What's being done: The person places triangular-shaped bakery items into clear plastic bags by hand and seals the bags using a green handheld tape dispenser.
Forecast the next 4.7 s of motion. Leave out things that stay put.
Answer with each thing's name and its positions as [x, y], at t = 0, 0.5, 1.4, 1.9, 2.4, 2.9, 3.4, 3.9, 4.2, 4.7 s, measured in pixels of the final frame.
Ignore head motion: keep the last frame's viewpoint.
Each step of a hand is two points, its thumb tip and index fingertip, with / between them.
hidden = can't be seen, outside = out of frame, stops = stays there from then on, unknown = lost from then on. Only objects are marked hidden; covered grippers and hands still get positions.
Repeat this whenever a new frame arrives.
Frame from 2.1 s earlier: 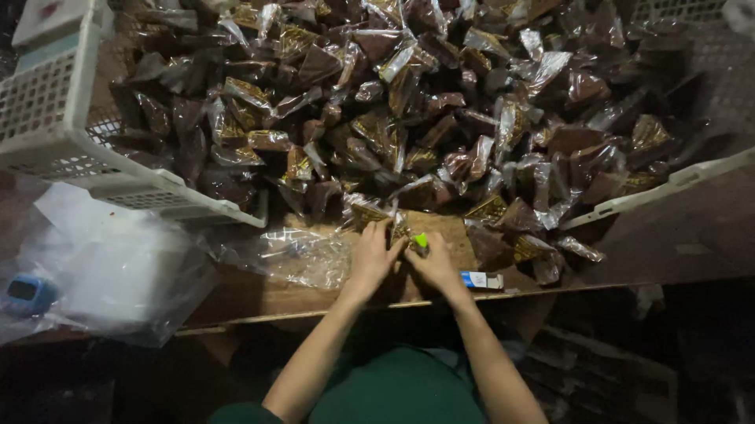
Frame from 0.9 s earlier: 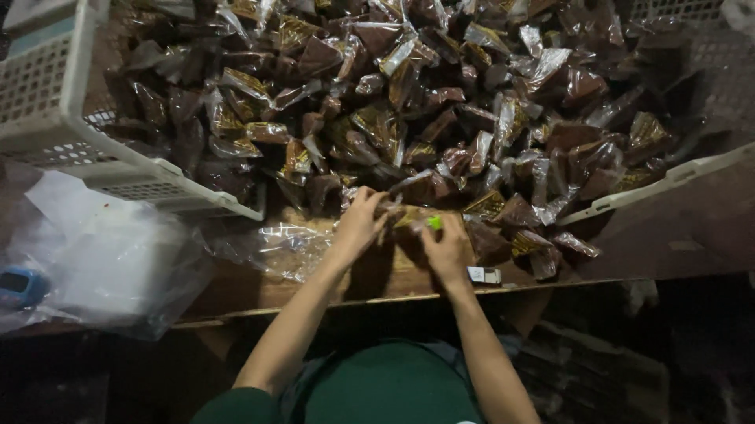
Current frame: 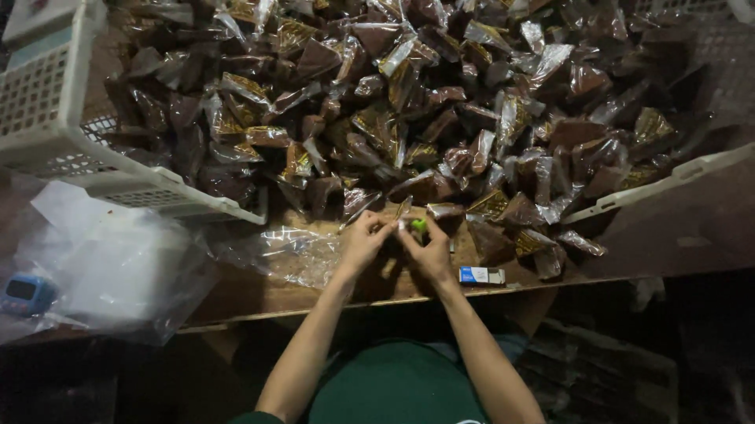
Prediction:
green stapler: [419, 228] [427, 222] [437, 217] [443, 211] [469, 197] [522, 210] stops
wrapped triangular cake: [398, 224] [397, 236] [408, 235] [420, 236] [427, 230] [419, 222] [406, 220] [416, 237] [398, 248] [396, 228]
wrapped triangular cake: [357, 203] [357, 203] [357, 203] [357, 203] [357, 203] [357, 203] [369, 212] [358, 265] [372, 252] hidden
left hand: [395, 226]/[391, 229] [400, 238]/[397, 221] [403, 231]/[400, 226] [420, 232]/[414, 227] [428, 228]/[422, 224] [409, 205]/[408, 207] [360, 218]/[367, 209] [370, 261]/[340, 254] [377, 256]/[370, 244] [350, 270]/[337, 249]
right hand: [398, 231]/[404, 217] [399, 227]/[407, 216] [413, 223]/[418, 223] [439, 190]/[425, 213] [442, 183]/[441, 204] [412, 234]/[416, 197] [407, 223]/[413, 203] [408, 238]/[412, 216] [385, 249]/[387, 232] [390, 244]/[384, 206]

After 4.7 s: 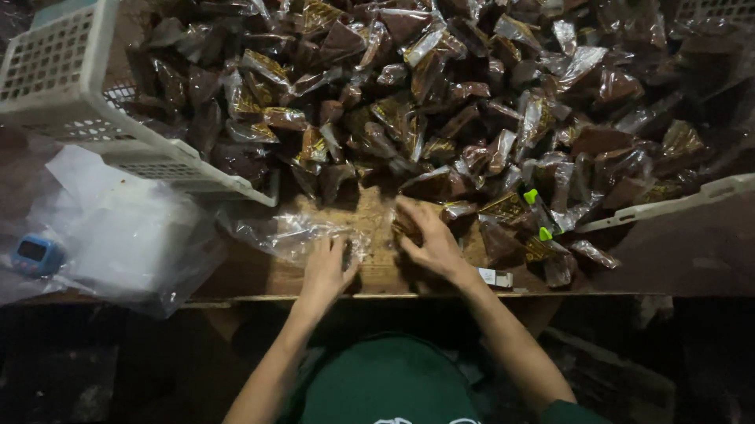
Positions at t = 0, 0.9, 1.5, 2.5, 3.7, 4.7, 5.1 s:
clear plastic bag: [301, 238] [320, 114] [323, 199] [331, 215] [343, 218] stops
wrapped triangular cake: [435, 185] [435, 185] [435, 185] [435, 185] [435, 185] [450, 187] [465, 196]
wrapped triangular cake: [407, 224] [411, 246] [378, 264] [368, 245] hidden hidden hidden
wrapped triangular cake: [459, 216] [459, 216] [459, 216] [459, 216] [459, 216] [471, 227] [483, 254]
left hand: [357, 262]/[346, 239] [369, 152]/[364, 143] [356, 247]/[363, 232] [352, 254]/[351, 233] [332, 212]/[321, 201] [479, 201]/[475, 201] [477, 208]/[469, 195]
right hand: [399, 239]/[397, 200] [412, 258]/[402, 238] [381, 270]/[369, 250] [377, 244]/[371, 223] [377, 246]/[371, 236] [465, 214]/[465, 209] [500, 233]/[490, 222]

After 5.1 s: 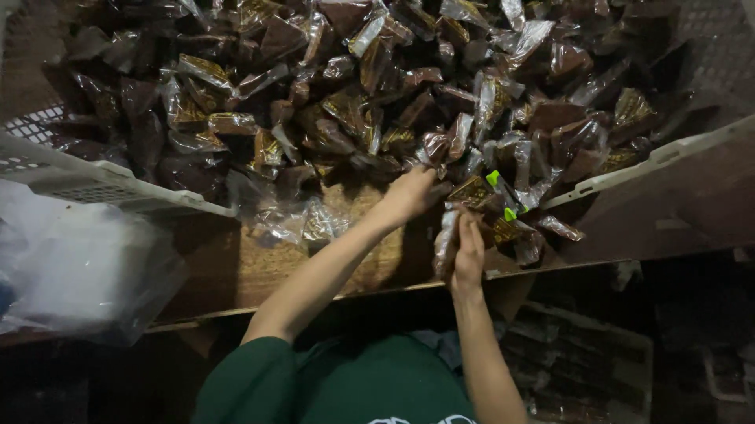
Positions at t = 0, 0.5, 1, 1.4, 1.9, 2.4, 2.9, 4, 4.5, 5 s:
clear plastic bag: [295, 218] [295, 218] [303, 224] [306, 225] [315, 202] [337, 209] [319, 211] [325, 214] stops
wrapped triangular cake: [427, 183] [408, 185] hidden hidden hidden hidden hidden hidden hidden hidden
wrapped triangular cake: [446, 241] [423, 206] [403, 238] [378, 249] hidden hidden hidden hidden hidden hidden
wrapped triangular cake: hidden hidden hidden hidden hidden hidden hidden [420, 218] [418, 204] [404, 212]
wrapped triangular cake: hidden hidden hidden hidden hidden hidden hidden [377, 156] [398, 182] hidden
left hand: [443, 193]/[435, 180] [395, 193]/[403, 172] [374, 254]/[334, 203] [375, 244]/[327, 194] [338, 233]/[337, 187] [315, 256]/[312, 250] [346, 238]/[337, 229] [398, 155]/[392, 137] [383, 205]/[390, 178] [361, 243]/[354, 212]
right hand: [465, 217]/[456, 206] [408, 211]/[425, 180] [410, 250]/[407, 224] [368, 252]/[363, 201] [361, 238]/[368, 245] [347, 253]/[338, 202] [362, 239]/[344, 201] [428, 228]/[435, 206] [411, 213]/[424, 192] [402, 228]/[418, 179]

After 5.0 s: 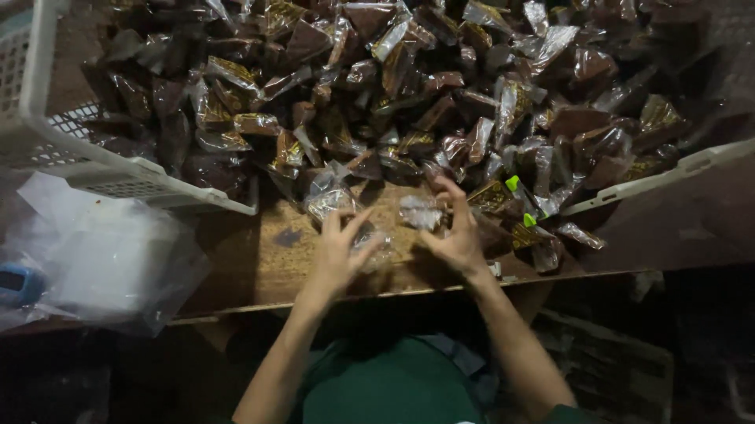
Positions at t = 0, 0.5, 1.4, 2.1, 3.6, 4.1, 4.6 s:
clear plastic bag: [342, 218] [344, 210] [344, 216] [330, 223] [319, 230] stops
wrapped triangular cake: [422, 213] [393, 270] hidden hidden hidden hidden hidden
wrapped triangular cake: hidden hidden hidden hidden [429, 218] [427, 218] [409, 210]
wrapped triangular cake: hidden hidden hidden hidden hidden [349, 179] [373, 204]
left hand: [378, 243]/[373, 212] [370, 258]/[372, 233] [375, 265]/[364, 264] [396, 280]/[390, 275] [417, 224]/[414, 190] [349, 169]/[341, 179] [383, 208]/[381, 209]
right hand: [420, 229]/[438, 180] [387, 278]/[374, 260] [382, 228]/[377, 225] [387, 265]/[385, 255] [427, 228]/[435, 206] [424, 226]/[428, 216] [411, 224]/[409, 195]

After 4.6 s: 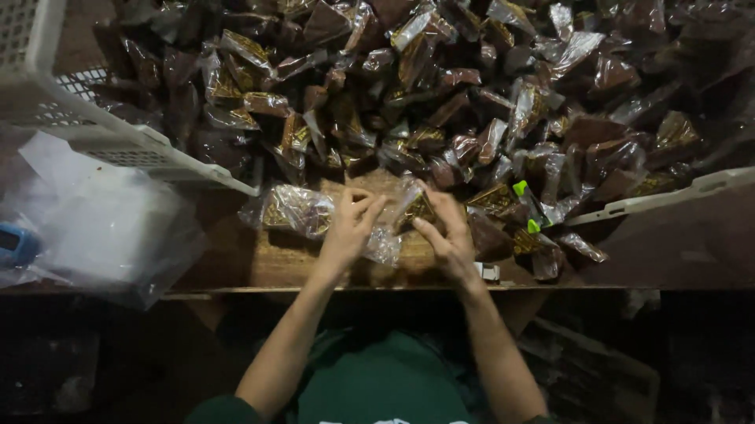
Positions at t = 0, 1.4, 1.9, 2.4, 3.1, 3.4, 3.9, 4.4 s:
clear plastic bag: [316, 218] [304, 214] [329, 215] [336, 214] [335, 212] [330, 210] [330, 219] [328, 213]
wrapped triangular cake: [415, 207] [384, 248] hidden hidden hidden hidden hidden hidden
left hand: [389, 202]/[387, 203] [388, 257]/[363, 204] [377, 255]/[374, 211] [399, 258]/[393, 219] [384, 256]/[395, 212] [387, 249]/[393, 215] [351, 255]/[347, 218] [358, 298]/[371, 294]
right hand: [416, 221]/[417, 192] [370, 227]/[364, 226] [394, 259]/[409, 272] [410, 248]/[417, 250] [401, 267]/[417, 274] [393, 256]/[404, 243] [372, 270]/[377, 257] [365, 229]/[353, 210]

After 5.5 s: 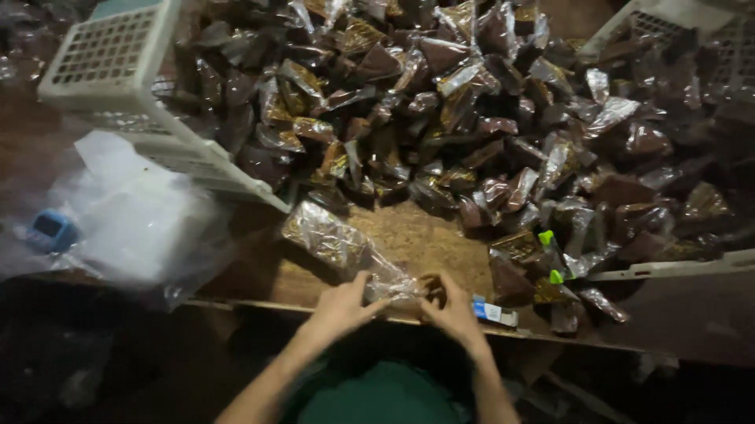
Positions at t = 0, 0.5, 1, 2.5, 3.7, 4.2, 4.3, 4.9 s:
clear plastic bag: [340, 247] [357, 253] [357, 253] [340, 246] stops
wrapped triangular cake: [431, 289] [442, 290] [449, 279] [448, 255] [381, 267] [378, 266] [378, 264] hidden
left hand: [387, 304]/[369, 279] [342, 174]/[327, 148] [418, 237]/[409, 192] [387, 293]/[390, 267] [393, 298]/[389, 297] [393, 297]/[386, 309] [390, 301]/[381, 307] [393, 297]/[388, 301]
right hand: [425, 301]/[422, 277] [427, 285]/[429, 275] [445, 271]/[455, 256] [448, 272]/[447, 248] [388, 277]/[384, 257] [395, 289]/[389, 268] [390, 281]/[386, 278] [384, 285]/[381, 279]

